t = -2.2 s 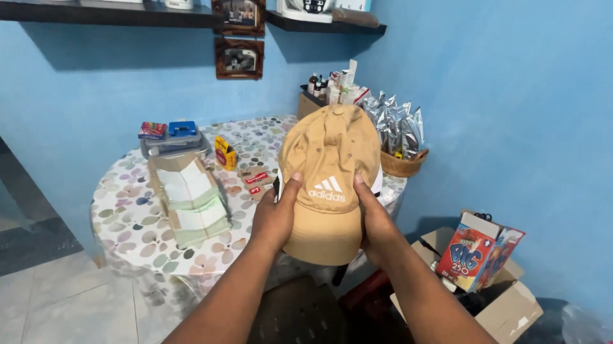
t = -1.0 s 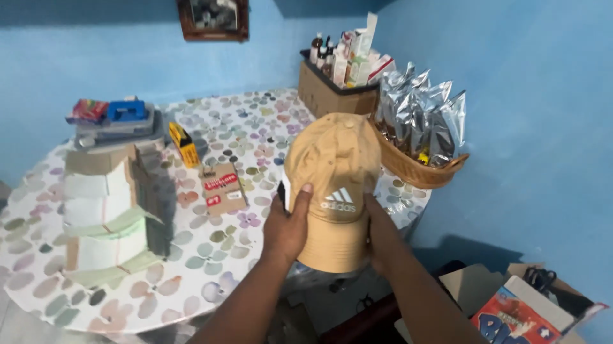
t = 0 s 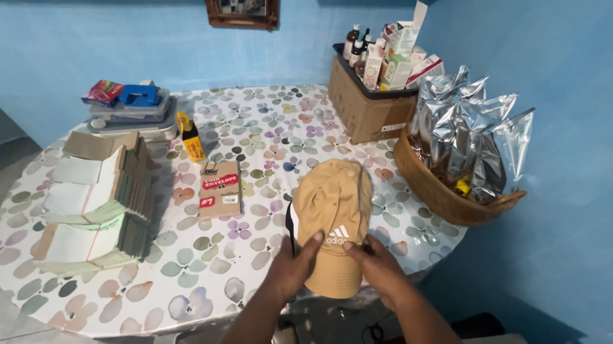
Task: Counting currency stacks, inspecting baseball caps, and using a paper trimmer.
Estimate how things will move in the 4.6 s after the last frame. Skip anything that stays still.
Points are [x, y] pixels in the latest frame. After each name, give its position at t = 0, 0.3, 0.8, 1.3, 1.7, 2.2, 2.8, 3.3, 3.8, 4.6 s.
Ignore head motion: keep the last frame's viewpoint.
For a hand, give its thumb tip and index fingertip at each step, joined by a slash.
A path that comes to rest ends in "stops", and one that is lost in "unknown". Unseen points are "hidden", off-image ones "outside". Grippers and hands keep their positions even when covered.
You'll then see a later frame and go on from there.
stack of baseball caps with tan Adidas cap: [331, 222] [334, 224] [344, 205] stops
brown plastic chair: [285, 334] [285, 334] [285, 334] [285, 334] [285, 334] outside outside outside outside outside
left hand: [319, 235]/[287, 237] [314, 245]/[280, 250] [257, 333]/[234, 315] outside outside outside outside outside outside outside
right hand: [347, 242]/[352, 237] [347, 250]/[358, 245] outside/[358, 331] outside outside outside outside outside outside outside

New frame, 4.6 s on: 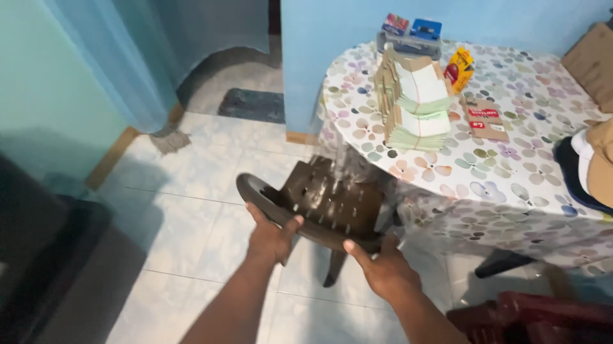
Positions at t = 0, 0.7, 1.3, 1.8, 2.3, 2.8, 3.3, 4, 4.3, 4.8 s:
brown plastic chair: [321, 208] [320, 150] [329, 114] [320, 113] [316, 103] [316, 103] [316, 103] hidden hidden hidden
left hand: [298, 219]/[239, 202] [305, 128]/[267, 113] [314, 89]/[311, 74] [315, 102]/[299, 83] [350, 103]/[356, 69] [466, 138]/[482, 107] outside outside outside outside
right hand: [346, 241]/[391, 234] [335, 150]/[375, 162] [322, 103]/[340, 134] [319, 108]/[337, 132] [337, 124]/[354, 127] [453, 170]/[481, 171] outside outside outside outside

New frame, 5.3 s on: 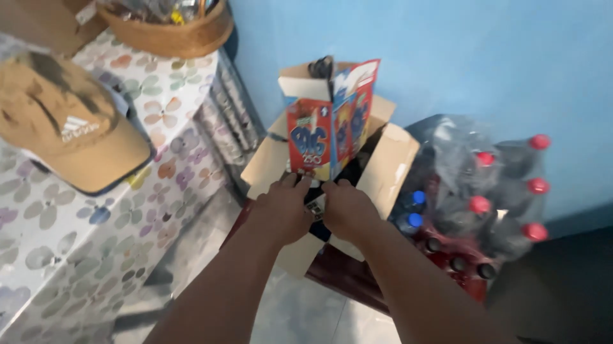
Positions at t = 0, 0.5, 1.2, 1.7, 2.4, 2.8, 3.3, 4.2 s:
silver TV remote control: [317, 205] [401, 232] hidden hidden hidden hidden hidden hidden
left hand: [308, 218]/[307, 179] [359, 260]/[375, 198] unknown
right hand: [333, 208]/[329, 192] [442, 227]/[434, 215] unknown

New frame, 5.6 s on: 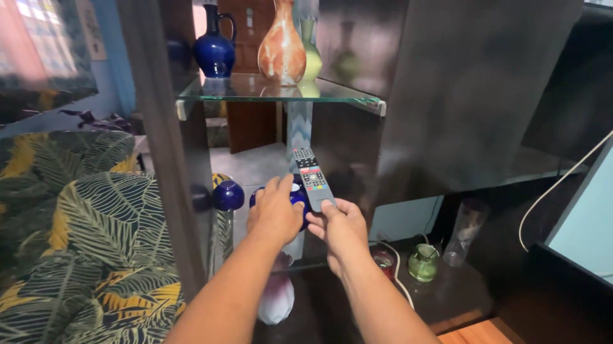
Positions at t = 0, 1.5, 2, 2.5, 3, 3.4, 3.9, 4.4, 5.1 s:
silver TV remote control: [312, 179] [297, 200] [302, 210] hidden hidden hidden hidden hidden hidden
left hand: [300, 206]/[289, 177] [272, 194]/[267, 181] [286, 197]/[271, 173] [291, 195]/[279, 167] [342, 189]/[336, 167] [493, 228]/[478, 206] outside outside unknown
right hand: [326, 202]/[326, 200] [306, 215]/[315, 208] [297, 229]/[313, 211] [302, 229]/[324, 207] [345, 227]/[366, 204] [497, 257]/[510, 231] outside outside unknown

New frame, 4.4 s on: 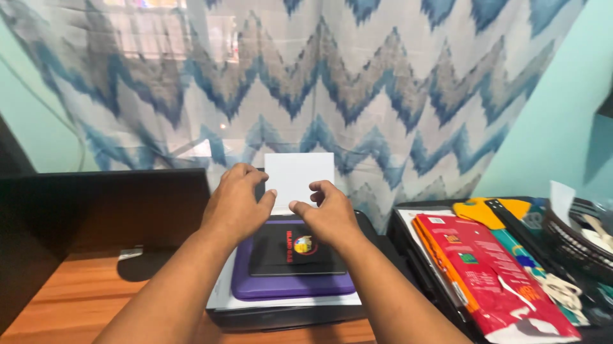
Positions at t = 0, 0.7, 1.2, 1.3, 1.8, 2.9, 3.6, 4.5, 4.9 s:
dark brown plastic basket with assorted items: [584, 239] [584, 239] [584, 239] [584, 239] [584, 239] [560, 208] [568, 207] [585, 214] outside
left hand: [272, 194]/[265, 178] [384, 179]/[379, 168] [478, 184]/[468, 174] [497, 186]/[488, 176] [540, 187]/[531, 180] [529, 210]/[521, 200] [534, 211]/[517, 179] [535, 201]/[518, 195] [588, 211]/[566, 201]
right hand: [293, 206]/[313, 188] [400, 190]/[419, 180] [487, 195]/[504, 191] [507, 198]/[524, 194] [569, 202]/[586, 202] [578, 233]/[589, 222] [579, 235]/[581, 241] outside outside

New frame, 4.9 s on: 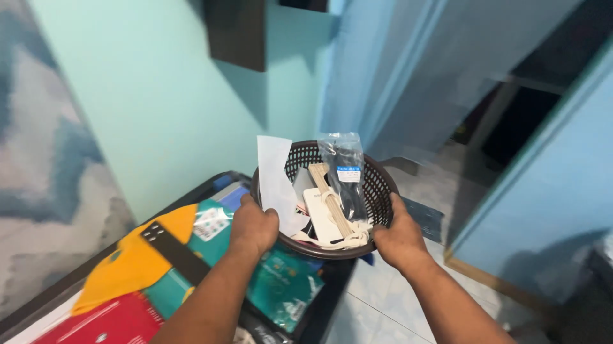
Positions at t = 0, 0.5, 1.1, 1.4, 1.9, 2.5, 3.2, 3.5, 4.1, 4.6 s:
dark brown plastic basket with assorted items: [326, 201] [490, 231] outside outside outside outside outside outside outside outside
left hand: [268, 210]/[247, 199] [424, 233]/[397, 220] outside/[606, 285] outside outside outside outside outside outside outside
right hand: [378, 228]/[398, 192] [568, 274]/[595, 237] outside outside outside outside outside outside outside outside

